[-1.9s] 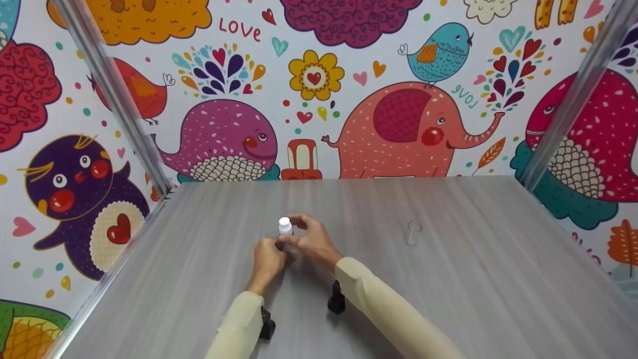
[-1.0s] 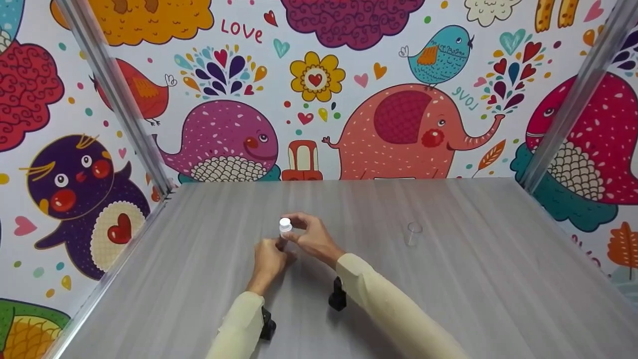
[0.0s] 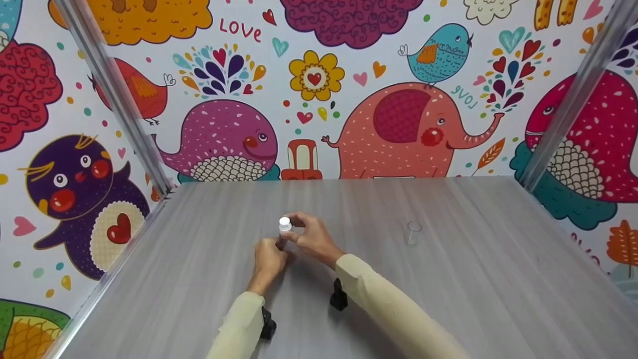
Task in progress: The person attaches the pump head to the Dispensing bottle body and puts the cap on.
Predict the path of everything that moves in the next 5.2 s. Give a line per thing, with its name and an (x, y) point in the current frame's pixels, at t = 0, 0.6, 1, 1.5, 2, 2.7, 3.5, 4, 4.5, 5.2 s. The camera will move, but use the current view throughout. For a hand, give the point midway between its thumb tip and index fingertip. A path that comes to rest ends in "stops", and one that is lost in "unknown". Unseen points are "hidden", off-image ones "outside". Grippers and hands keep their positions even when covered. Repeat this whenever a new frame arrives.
right hand: (282, 233) (282, 233) (283, 229) (299, 224) (317, 222) (346, 224) (373, 225) (386, 227) (401, 230) (410, 232)

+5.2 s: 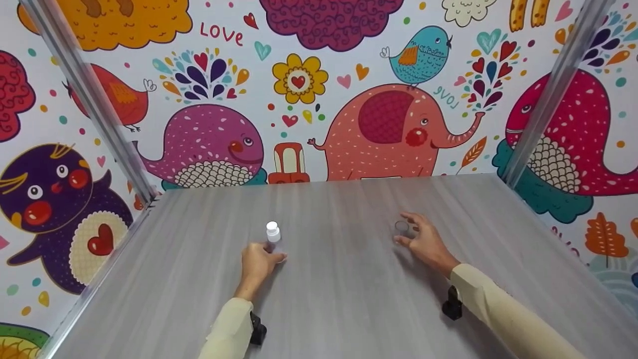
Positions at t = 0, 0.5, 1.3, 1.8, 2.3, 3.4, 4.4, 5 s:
clear plastic cap: (401, 232) (401, 232) (400, 231) (400, 231) (398, 228) (393, 223) (383, 215) (370, 216)
right hand: (397, 232) (400, 235) (399, 237) (399, 237) (398, 233) (392, 231) (381, 222) (368, 223)

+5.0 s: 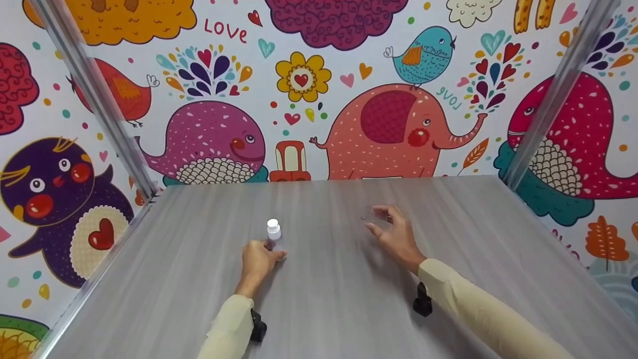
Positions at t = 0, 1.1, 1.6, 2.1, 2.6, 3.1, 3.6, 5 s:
clear plastic cap: (371, 215) (361, 215) (352, 214) (339, 213) (331, 212) (322, 214) (314, 215) (292, 214)
right hand: (369, 222) (357, 221) (349, 220) (338, 220) (328, 218) (322, 219) (314, 221) (294, 218)

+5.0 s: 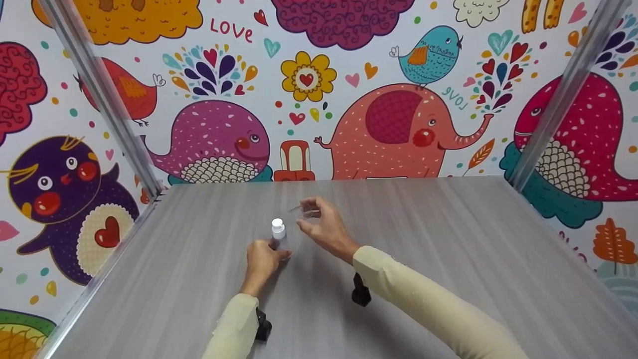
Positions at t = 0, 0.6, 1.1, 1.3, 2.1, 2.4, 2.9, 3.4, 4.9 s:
clear plastic cap: (296, 213) (293, 211) (286, 212) (282, 212) (278, 215) (277, 218) (277, 224) stops
right hand: (298, 217) (291, 216) (286, 215) (282, 216) (275, 218) (275, 223) (275, 229) (268, 223) (270, 225)

